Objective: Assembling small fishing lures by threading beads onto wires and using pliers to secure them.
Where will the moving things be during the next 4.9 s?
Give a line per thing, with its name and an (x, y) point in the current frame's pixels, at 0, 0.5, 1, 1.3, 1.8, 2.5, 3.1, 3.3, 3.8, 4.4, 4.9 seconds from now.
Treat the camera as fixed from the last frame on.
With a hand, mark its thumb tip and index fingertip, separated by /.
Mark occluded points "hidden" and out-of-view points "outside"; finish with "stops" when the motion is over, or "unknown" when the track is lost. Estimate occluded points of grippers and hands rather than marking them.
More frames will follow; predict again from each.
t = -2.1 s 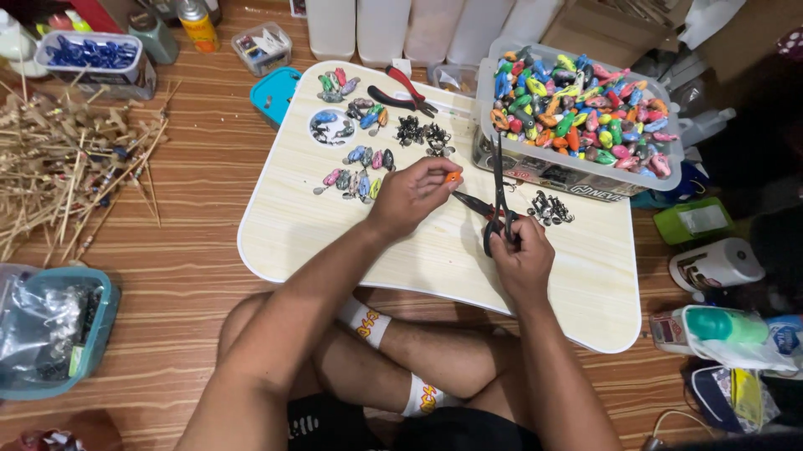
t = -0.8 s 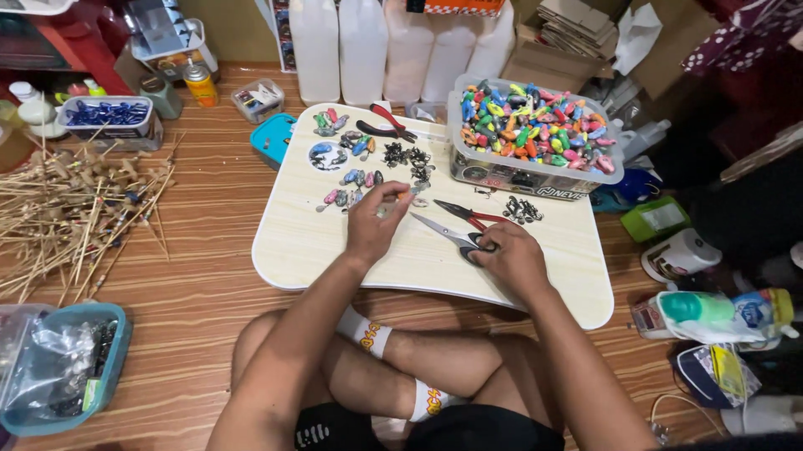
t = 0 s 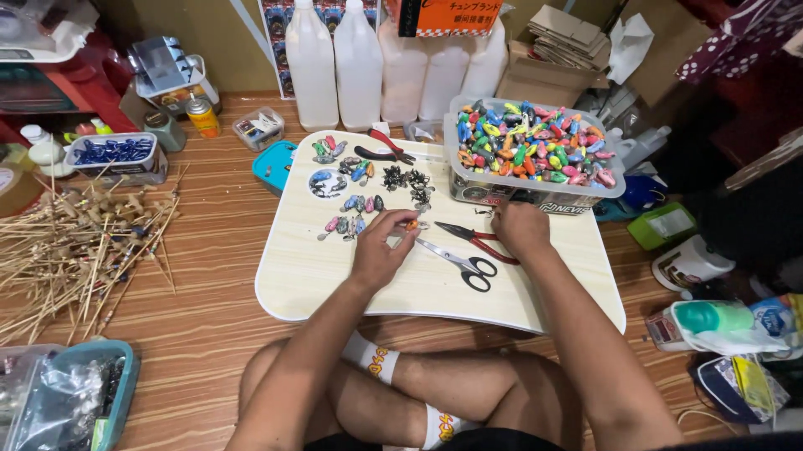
orange lure body: (412, 224) (412, 223) (439, 173) (426, 167) (417, 171) (423, 161) (418, 158) (418, 157) (422, 161) (429, 173) (430, 173)
thin metal wire: hidden (489, 201) (470, 178) (445, 170) (452, 168) (460, 163) (431, 175) (431, 175) (433, 179) (434, 186) (436, 187)
left hand: (419, 230)/(417, 216) (420, 231)/(414, 218) (449, 181)/(449, 164) (433, 173)/(434, 163) (426, 177)/(424, 170) (417, 165)/(425, 148) (409, 154)/(419, 140) (407, 152)/(419, 140) (409, 155)/(423, 145) (417, 169)/(430, 160) (418, 168)/(431, 161)
right hand: (498, 218)/(502, 218) (499, 214)/(499, 209) (483, 186)/(477, 182) (452, 178)/(449, 175) (475, 175)/(464, 170) (481, 170)/(468, 166) (434, 182)/(437, 170) (435, 185)/(439, 175) (434, 186)/(438, 177) stops

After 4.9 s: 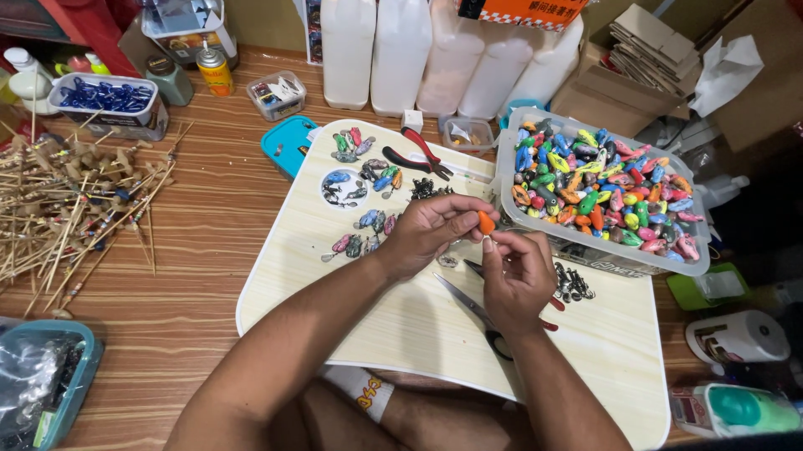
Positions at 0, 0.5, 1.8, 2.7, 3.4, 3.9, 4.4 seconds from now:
left hand: (472, 215)/(488, 205) (472, 217)/(488, 209) (466, 203)/(482, 196) (487, 245)/(483, 216) (469, 208)/(484, 192) (473, 215)/(490, 202) (474, 216)/(490, 204)
right hand: (487, 239)/(495, 233) (488, 239)/(493, 233) (473, 243)/(481, 227) (466, 251)/(470, 245) (489, 241)/(490, 223) (487, 242)/(491, 232) (488, 240)/(491, 233)

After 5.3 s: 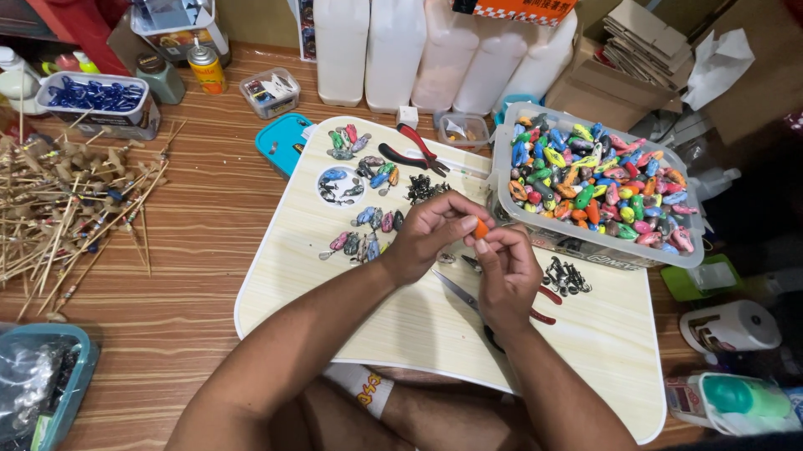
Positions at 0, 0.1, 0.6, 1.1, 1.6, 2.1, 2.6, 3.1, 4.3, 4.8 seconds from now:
orange lure body: (481, 229) (480, 229) (466, 203) (470, 217) (468, 219) (459, 201) (474, 232) (474, 228) (469, 231) (464, 231)
thin metal wire: (470, 233) (468, 232) (461, 232) (461, 232) (460, 231) (460, 231) (477, 233) (496, 236) (488, 237) (484, 238)
left hand: (470, 221)/(486, 215) (470, 221)/(484, 217) (471, 215)/(467, 191) (482, 229)/(468, 207) (481, 232)/(461, 208) (471, 212)/(456, 194) (481, 236)/(470, 218) (479, 231)/(469, 220) (474, 238)/(482, 228) (469, 241)/(477, 232)
right hand: (477, 240)/(480, 236) (479, 241)/(482, 234) (460, 242)/(464, 232) (459, 242)/(467, 245) (462, 238)/(464, 243) (464, 238)/(463, 233) (479, 235)/(474, 222) (500, 236)/(502, 224) (486, 234)/(486, 220) (493, 238)/(489, 231)

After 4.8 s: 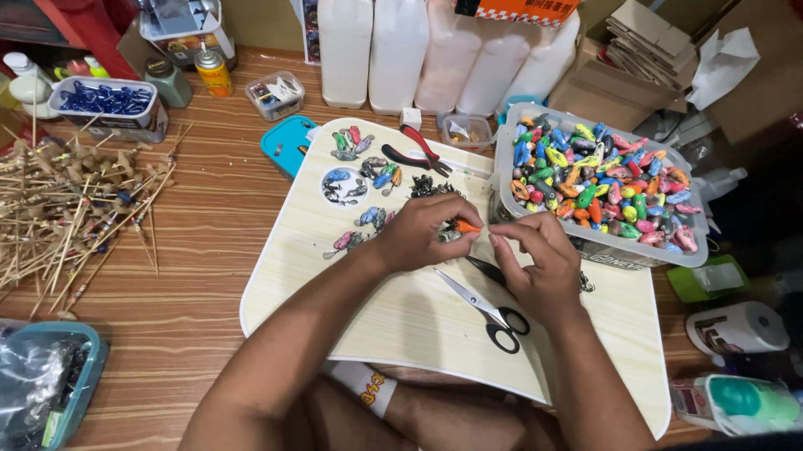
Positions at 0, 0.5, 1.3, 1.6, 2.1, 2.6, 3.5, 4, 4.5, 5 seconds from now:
orange lure body: (467, 227) (460, 241) (462, 241) (461, 241) (461, 242) (465, 238) (500, 223) (502, 227) stops
thin metal wire: (487, 233) (478, 256) (481, 256) (483, 257) (484, 258) hidden hidden hidden hidden hidden
left hand: (471, 237)/(480, 228) (466, 254)/(472, 246) (468, 251)/(476, 244) (466, 251)/(471, 245) (464, 251)/(471, 244) (474, 248)/(480, 240) (469, 226)/(480, 221) (475, 231)/(487, 225) (476, 227)/(483, 222) (471, 213)/(486, 205)
right hand: (495, 234)/(491, 226) (489, 252)/(495, 266) (499, 252)/(498, 255) (503, 253)/(497, 255) (503, 258)/(498, 258) (503, 255)/(492, 238) (503, 232)/(504, 215) (497, 235)/(500, 220) (497, 234)/(497, 224) (501, 234)/(505, 221)

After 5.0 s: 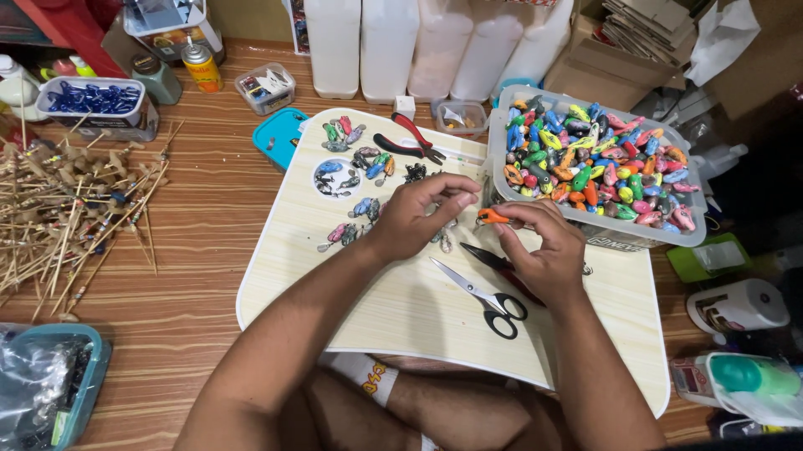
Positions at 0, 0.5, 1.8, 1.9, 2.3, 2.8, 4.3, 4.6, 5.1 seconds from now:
orange lure body: (492, 217) (492, 211) (490, 227) (491, 227) hidden hidden (464, 193) (465, 195) (471, 197)
left hand: (462, 200)/(478, 191) (470, 209)/(478, 205) (486, 227)/(491, 210) (488, 233)/(492, 213) (483, 226)/(489, 219) (483, 221)/(490, 218) (457, 189)/(468, 180) (465, 199)/(470, 182) (464, 201)/(468, 183)
right hand: (494, 221)/(498, 207) (512, 216)/(511, 211) (500, 219)/(495, 215) (501, 219)/(496, 216) (501, 218)/(499, 213) (505, 217)/(501, 212) (497, 234)/(486, 226) (502, 235)/(496, 230) (493, 228)/(486, 218)

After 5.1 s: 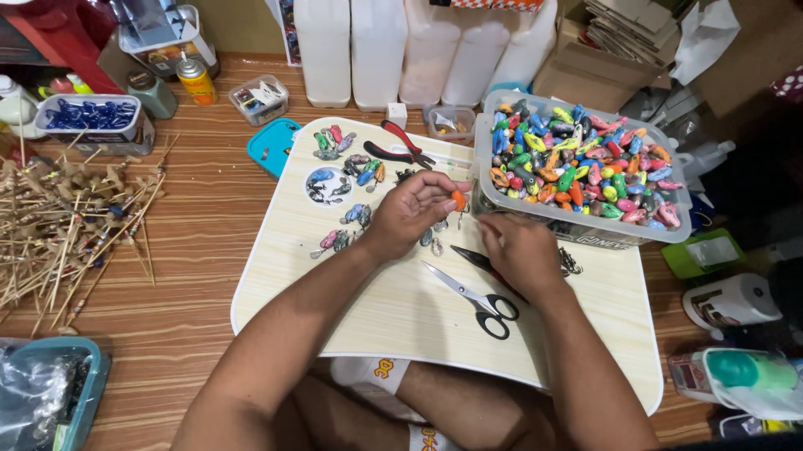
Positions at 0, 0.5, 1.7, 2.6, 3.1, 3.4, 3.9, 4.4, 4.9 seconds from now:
orange lure body: (459, 200) (462, 216) (463, 227) (466, 221) (467, 222) (469, 221) (461, 215) (456, 221) (456, 226)
red-handled long-nose pliers: (483, 262) (483, 262) (483, 262) (483, 262) (483, 262) (483, 262) (483, 262) (489, 264) (529, 243)
left hand: (453, 204)/(456, 186) (458, 218)/(464, 205) (457, 223)/(460, 218) (458, 233)/(469, 213) (457, 235)/(471, 212) (452, 222)/(468, 202) (447, 210)/(465, 197) (459, 242)/(466, 211) (459, 241)/(467, 213)
right hand: (484, 230)/(477, 221) (478, 225)/(475, 219) (477, 235)/(479, 221) (485, 235)/(488, 219) (481, 238)/(487, 223) (476, 240)/(488, 226) (480, 238)/(496, 219) (507, 289)/(509, 267) (549, 272)/(544, 254)

